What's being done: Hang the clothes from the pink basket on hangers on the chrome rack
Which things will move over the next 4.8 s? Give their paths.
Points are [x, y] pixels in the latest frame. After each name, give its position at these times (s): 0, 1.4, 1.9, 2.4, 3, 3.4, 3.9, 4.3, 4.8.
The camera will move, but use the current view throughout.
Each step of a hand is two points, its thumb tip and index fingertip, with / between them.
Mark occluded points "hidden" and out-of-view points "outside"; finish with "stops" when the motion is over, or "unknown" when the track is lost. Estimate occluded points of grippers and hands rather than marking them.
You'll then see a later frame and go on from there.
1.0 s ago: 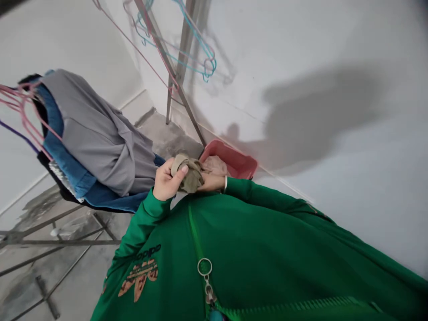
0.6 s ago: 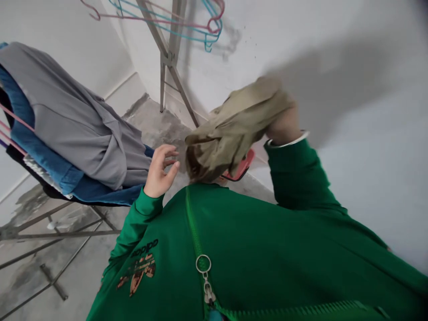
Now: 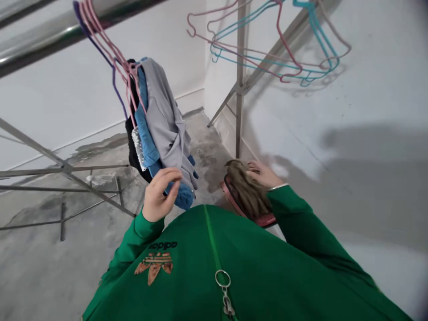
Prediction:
light grey garment: [164, 120] [173, 130] [202, 185] [271, 182] [375, 185] [325, 197] [253, 215] stops
pink hanger: [137, 89] [143, 108] [168, 105] [168, 105] [168, 105] [168, 105] [145, 88] [171, 81] [255, 36]
left hand: [181, 182]/[186, 176] [174, 152]/[165, 165] [203, 181]/[201, 179] [244, 189]/[247, 185] [233, 189]/[234, 182] [217, 200]/[215, 198] [201, 206]/[205, 203] [188, 198]/[192, 197] [189, 195]/[192, 194]

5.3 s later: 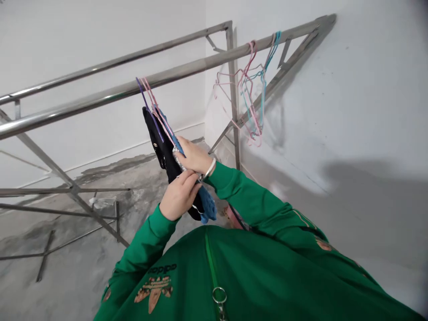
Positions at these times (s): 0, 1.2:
blue garment: [197, 187] [214, 166]
left hand: [199, 184]/[201, 179] [205, 153]/[197, 140]
right hand: [175, 152]/[173, 140] [221, 158]/[219, 162]

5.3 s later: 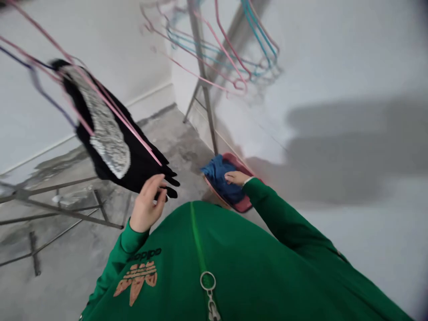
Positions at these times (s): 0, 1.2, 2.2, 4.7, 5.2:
blue garment: [222, 176] [203, 177] stops
black garment with white lace: [110, 138] [110, 156] [112, 134] [285, 139] [217, 194]
pink hanger: [107, 98] hidden [205, 63] stops
pink hanger: [70, 100] [57, 86] [101, 124] [106, 117] [106, 117]
left hand: [164, 191]/[167, 175] [99, 137]/[100, 123] [128, 174]/[130, 182] [186, 194]/[182, 197] [72, 183]/[83, 183]

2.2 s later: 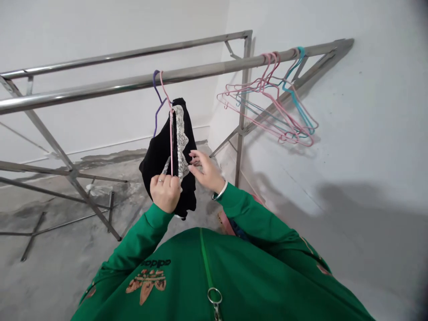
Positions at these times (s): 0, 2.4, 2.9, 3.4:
black garment with white lace: [183, 147] [327, 195] [245, 228] [245, 228]
black garment with metal buttons: [155, 160] [155, 160] [155, 160] [171, 165]
pink hanger: [171, 138] [172, 135] [172, 135] [192, 133]
left hand: [178, 179]/[176, 187] [213, 217]/[206, 219] [147, 171]/[149, 174] [167, 155]/[161, 157]
right hand: [188, 165]/[189, 151] [334, 193]/[312, 188] [218, 184]/[215, 181] [192, 132]/[189, 133]

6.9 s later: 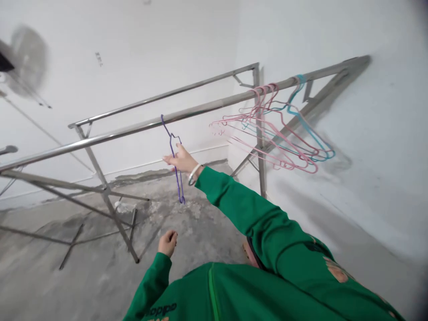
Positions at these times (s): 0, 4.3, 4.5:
black garment with metal buttons: hidden [162, 229] [182, 227]
purple hanger: [177, 165] [232, 162] [232, 162]
left hand: [177, 234]/[177, 238] [78, 260]/[71, 248] [164, 232]/[163, 229]
right hand: [163, 159]/[170, 148] [174, 178]/[164, 181] [174, 193]/[168, 190]

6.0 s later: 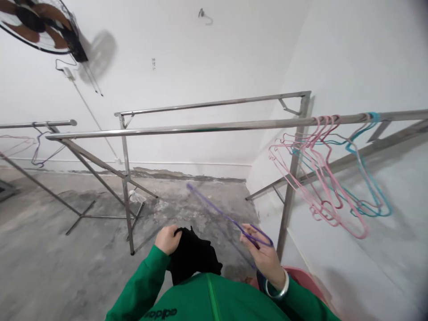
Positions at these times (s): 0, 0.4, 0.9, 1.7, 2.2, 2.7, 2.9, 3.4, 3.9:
black garment with metal buttons: [193, 255] [183, 251] [193, 260] [212, 228] [205, 221] [220, 229] [215, 234] [194, 234] [184, 239]
purple hanger: [231, 223] [225, 222] [194, 266] [215, 224] [219, 205] [218, 210] [218, 214] [208, 222] [196, 241]
left hand: [179, 231]/[180, 237] [176, 213]/[178, 217] [207, 230]/[200, 235] [165, 204]/[168, 200] [173, 214]/[173, 208] [202, 208]/[200, 201] [208, 209]/[206, 203] [197, 207]/[194, 200] [184, 224]/[181, 215]
right hand: [248, 238]/[245, 231] [250, 230]/[244, 226] [202, 237]/[196, 228] [228, 212]/[230, 216] [227, 196]/[230, 200] [215, 204]/[214, 206] [218, 206]/[215, 207] [235, 220]/[233, 222] [198, 227]/[196, 222]

